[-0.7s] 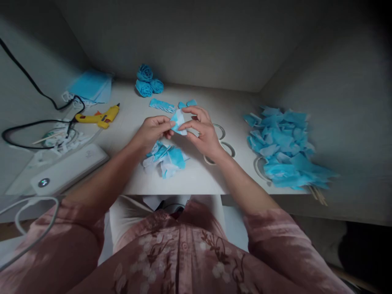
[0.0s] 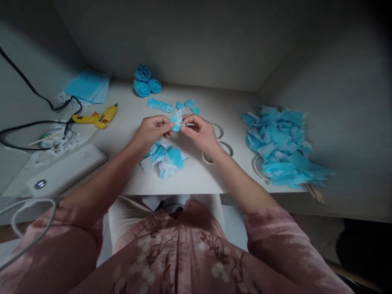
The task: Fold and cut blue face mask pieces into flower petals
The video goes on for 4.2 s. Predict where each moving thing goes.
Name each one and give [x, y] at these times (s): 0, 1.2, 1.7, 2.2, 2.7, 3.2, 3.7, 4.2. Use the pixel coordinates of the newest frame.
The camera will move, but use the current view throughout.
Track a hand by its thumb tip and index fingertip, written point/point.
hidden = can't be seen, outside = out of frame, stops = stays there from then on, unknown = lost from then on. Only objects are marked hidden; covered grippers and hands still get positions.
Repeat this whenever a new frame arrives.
small folded blue mask piece: [176, 122] [178, 125] [178, 129] [179, 131] [177, 131] [180, 132] [177, 132] [178, 129]
left hand: [182, 124]/[171, 129] [181, 131]/[174, 136] [179, 136]/[173, 141] [182, 136]/[174, 141] [180, 134]/[173, 137] [180, 138]/[174, 143] [180, 133]/[174, 138] [181, 130]/[174, 137]
right hand: [179, 127]/[182, 127] [180, 128]/[175, 120] [177, 129]/[179, 129] [179, 126]/[180, 127] [183, 128]/[177, 125] [178, 129]/[174, 118] [184, 128]/[174, 124] [184, 127]/[172, 121]

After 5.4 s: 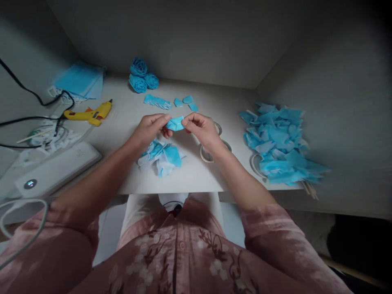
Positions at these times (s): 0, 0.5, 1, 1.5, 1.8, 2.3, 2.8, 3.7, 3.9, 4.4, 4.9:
left hand: [174, 117]/[171, 129] [179, 125]/[173, 130] [176, 127]/[172, 128] [172, 122]/[170, 125] [172, 123]/[170, 126] [172, 122]/[170, 125] [175, 123]/[170, 127] [176, 130]/[170, 132] [176, 131]/[169, 132] [176, 130]/[171, 131] [176, 127]/[171, 129]
right hand: [179, 120]/[184, 126] [177, 121]/[184, 127] [190, 110]/[189, 116] [215, 126]/[211, 124] [208, 130]/[204, 127] [207, 127]/[204, 127] [211, 125]/[211, 128] [184, 125]/[175, 125] [183, 124]/[175, 125] [182, 128]/[174, 128] [179, 133]/[172, 127]

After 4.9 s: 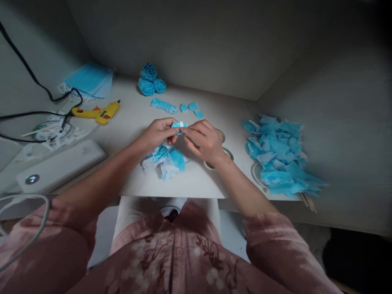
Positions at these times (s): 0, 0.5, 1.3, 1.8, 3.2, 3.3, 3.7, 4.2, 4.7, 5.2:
small folded blue mask piece: [179, 127] [183, 133] [183, 129] [184, 130] [189, 131] [188, 132] [187, 133] [185, 128] [178, 124] [180, 124]
left hand: [184, 132]/[178, 133] [184, 137]/[177, 139] [186, 134]/[178, 136] [184, 134]/[177, 135] [188, 140]/[181, 138] [188, 140]/[180, 138] [187, 139]/[177, 141] [186, 131]/[179, 132] [179, 126]/[175, 126] [181, 127]/[175, 128]
right hand: [186, 138]/[179, 131] [186, 134]/[183, 117] [186, 129]/[185, 116] [188, 129]/[185, 116] [191, 124]/[190, 112] [189, 125]/[188, 113] [192, 124]/[189, 113] [184, 133]/[184, 117] [219, 119]/[217, 112] [209, 140]/[207, 139]

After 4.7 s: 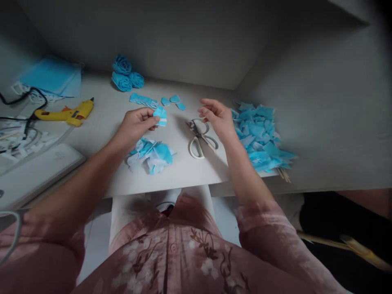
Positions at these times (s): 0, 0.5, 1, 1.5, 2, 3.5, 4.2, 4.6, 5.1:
small folded blue mask piece: [160, 117] [162, 117] [166, 121] [168, 124] [168, 124] [169, 124] [166, 129] [166, 130] [170, 128]
left hand: [161, 119]/[157, 120] [163, 120]/[157, 121] [168, 122]/[163, 124] [168, 127]/[164, 132] [170, 126]/[168, 130] [169, 125]/[164, 131] [174, 127]/[166, 128] [174, 127]/[166, 128] [171, 131]/[164, 134]
right hand: [200, 109]/[198, 103] [193, 131]/[192, 131] [197, 127]/[194, 128] [188, 118]/[183, 121] [178, 123]/[172, 123] [172, 126]/[169, 108] [167, 134]/[163, 114] [169, 131]/[166, 112] [175, 121]/[171, 108]

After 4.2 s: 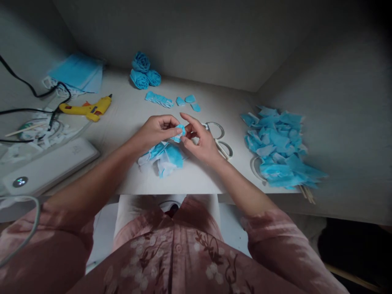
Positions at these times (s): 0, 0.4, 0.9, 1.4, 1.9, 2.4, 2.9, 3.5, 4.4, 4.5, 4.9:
small folded blue mask piece: [179, 132] [179, 134] [183, 131] [186, 131] [184, 132] [185, 126] [183, 125] [190, 119] [180, 111] stops
left hand: [188, 131]/[179, 130] [188, 131]/[179, 131] [184, 135]/[176, 137] [184, 134]/[179, 136] [184, 136]/[178, 138] [185, 129]/[178, 131] [184, 130]/[175, 131] [174, 120]/[173, 124] [160, 106]/[165, 112] [161, 107]/[166, 114] [165, 108]/[168, 116]
right hand: [179, 137]/[177, 115] [182, 134]/[181, 114] [190, 124]/[187, 110] [191, 123]/[189, 110] [189, 126]/[186, 114] [184, 130]/[183, 114] [190, 127]/[187, 111] [190, 125]/[192, 114] [185, 122]/[179, 115] [184, 130]/[177, 123] [184, 140]/[176, 134]

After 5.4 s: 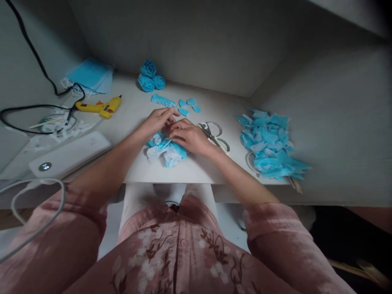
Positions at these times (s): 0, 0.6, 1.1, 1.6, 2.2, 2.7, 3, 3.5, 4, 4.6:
blue and white mask piece: [165, 144] [180, 126] [183, 123] [200, 112] [200, 115] [197, 117] [193, 117] [189, 118] [198, 111] [195, 111]
blue and white mask piece: [154, 143] [162, 133] [168, 133] [169, 128] [167, 129] [167, 129] [171, 137] stops
left hand: [177, 105]/[180, 116] [179, 112]/[183, 103] [177, 130]/[182, 109] [176, 128]/[181, 113] [168, 120]/[169, 120] [167, 99]/[177, 113] [170, 98]/[172, 100] [184, 115]/[172, 124] [177, 116]/[178, 117] [169, 107]/[169, 109]
right hand: [173, 139]/[170, 139] [186, 121]/[185, 121] [191, 116]/[187, 116] [209, 105]/[205, 107] [208, 108]/[205, 110] [206, 110]/[202, 112] [203, 111]/[199, 112] [195, 116]/[193, 113] [203, 110]/[203, 107] [203, 109]/[202, 106]

